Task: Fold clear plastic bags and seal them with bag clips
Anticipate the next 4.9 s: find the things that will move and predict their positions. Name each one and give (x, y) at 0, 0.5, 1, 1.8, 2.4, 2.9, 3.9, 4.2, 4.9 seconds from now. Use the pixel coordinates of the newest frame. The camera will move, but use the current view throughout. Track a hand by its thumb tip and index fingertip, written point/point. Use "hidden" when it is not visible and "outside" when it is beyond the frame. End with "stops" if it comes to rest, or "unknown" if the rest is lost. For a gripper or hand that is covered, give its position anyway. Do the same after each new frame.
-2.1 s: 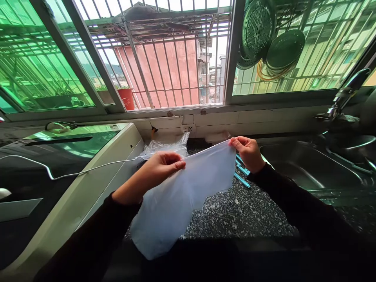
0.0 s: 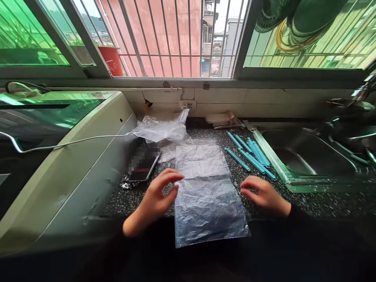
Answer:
clear plastic bag: (207, 190) (207, 190) (205, 180) (214, 168) (244, 110) (247, 155) (202, 172) (199, 173) (196, 176)
right hand: (242, 191)/(242, 191) (218, 148)/(219, 147) (211, 143)/(210, 143) (217, 123)/(220, 124) (262, 64)/(271, 63) (324, 162)/(317, 169) (219, 148)/(221, 149) (223, 152)/(223, 153) (228, 183)/(227, 186)

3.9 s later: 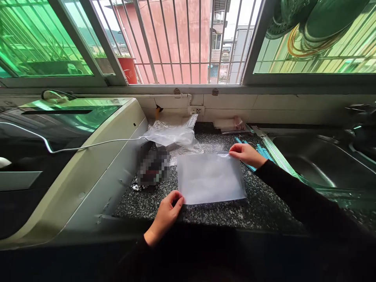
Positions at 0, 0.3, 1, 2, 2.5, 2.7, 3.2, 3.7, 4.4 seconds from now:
clear plastic bag: (210, 179) (207, 179) (203, 182) (210, 191) (207, 179) (205, 179) (203, 177) (210, 167) (212, 163)
left hand: (184, 198)/(184, 201) (180, 193)/(174, 180) (174, 195)/(170, 183) (180, 199)/(187, 194) (181, 186)/(180, 193) (181, 186)/(180, 194) (185, 187)/(182, 183) (189, 160)/(191, 163) (196, 149)/(195, 154)
right hand: (227, 154)/(230, 156) (231, 158)/(231, 159) (237, 191)/(235, 193) (236, 185)/(231, 187) (233, 178)/(239, 185) (233, 178)/(237, 179) (227, 180)/(228, 183) (236, 163)/(236, 164) (219, 163)/(226, 169)

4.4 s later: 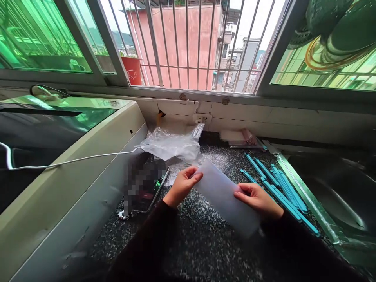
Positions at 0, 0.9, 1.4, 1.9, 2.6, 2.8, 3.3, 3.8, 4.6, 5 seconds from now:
clear plastic bag: (224, 196) (214, 235) (225, 229) (215, 235) (219, 233) (216, 217) (211, 209) (212, 211) (210, 217) (211, 223)
blue bag clip: (252, 180) (252, 180) (252, 180) (252, 180) (252, 180) (252, 180) (252, 180) (257, 185) (229, 187) (222, 187)
left hand: (204, 173)/(201, 176) (213, 184)/(207, 187) (226, 197)/(225, 199) (230, 209)/(223, 215) (230, 205)/(225, 209) (220, 189)/(215, 195) (211, 179)/(210, 180) (212, 181)/(210, 181) (214, 185)/(212, 185) (216, 190)/(214, 188)
right hand: (233, 194)/(241, 201) (224, 194)/(221, 198) (236, 179)/(237, 186) (230, 188)/(234, 194) (231, 185)/(234, 191) (235, 179)/(230, 182) (222, 205)/(225, 209) (262, 195)/(268, 196) (241, 194)/(240, 194) (234, 196)/(234, 203)

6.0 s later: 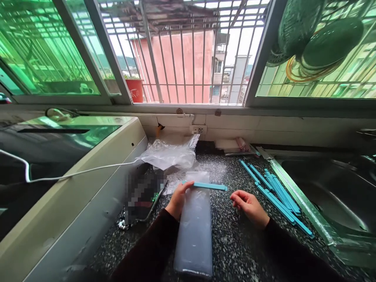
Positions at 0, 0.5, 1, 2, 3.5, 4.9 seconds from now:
clear plastic bag: (195, 223) (202, 225) (204, 226) (197, 233) (200, 234) (198, 228)
blue bag clip: (205, 186) (214, 193) (216, 191) (215, 194) (215, 194) (235, 189)
left hand: (195, 180)/(193, 185) (206, 189)/(206, 190) (207, 195)/(207, 192) (201, 182)/(206, 192) (202, 184)/(201, 196) (195, 181)/(197, 189)
right hand: (231, 193)/(231, 200) (228, 201)/(225, 195) (232, 197)/(229, 195) (230, 199)/(227, 197) (232, 200)/(228, 198) (241, 191)/(238, 188)

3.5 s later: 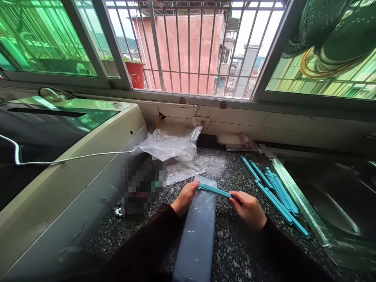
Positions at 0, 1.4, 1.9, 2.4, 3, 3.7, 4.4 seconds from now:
clear plastic bag: (197, 230) (195, 224) (193, 222) (194, 220) (193, 222) (201, 222) (204, 229)
blue bag clip: (216, 191) (236, 188) (235, 189) (233, 188) (233, 191) (245, 185) (231, 196)
left hand: (202, 180)/(200, 192) (195, 176)/(197, 184) (193, 175)/(195, 181) (193, 174)/(196, 181) (192, 174)/(195, 179) (205, 189)/(205, 188) (213, 191)/(214, 194)
right hand: (231, 197)/(227, 195) (242, 189)/(239, 186) (242, 191)/(238, 187) (240, 191)/(237, 187) (233, 193)/(233, 190) (240, 186)/(240, 185) (229, 197)/(228, 195)

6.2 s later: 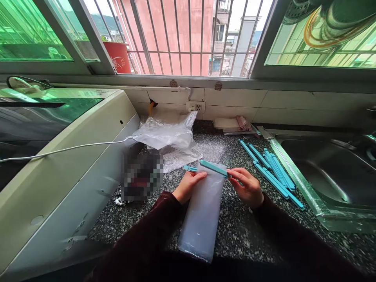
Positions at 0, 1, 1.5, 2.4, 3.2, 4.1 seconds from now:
clear plastic bag: (203, 211) (203, 210) (196, 210) (201, 208) (197, 212) (211, 216)
blue bag clip: (213, 168) (206, 170) (210, 173) (211, 174) (209, 175) (217, 176)
left hand: (208, 173)/(209, 176) (208, 172)/(207, 177) (200, 166)/(194, 176) unknown
right hand: (232, 178)/(225, 172) (229, 178)/(220, 171) (229, 176)/(224, 176) (227, 177)/(224, 179) (220, 184)/(222, 189) (229, 176)/(228, 179)

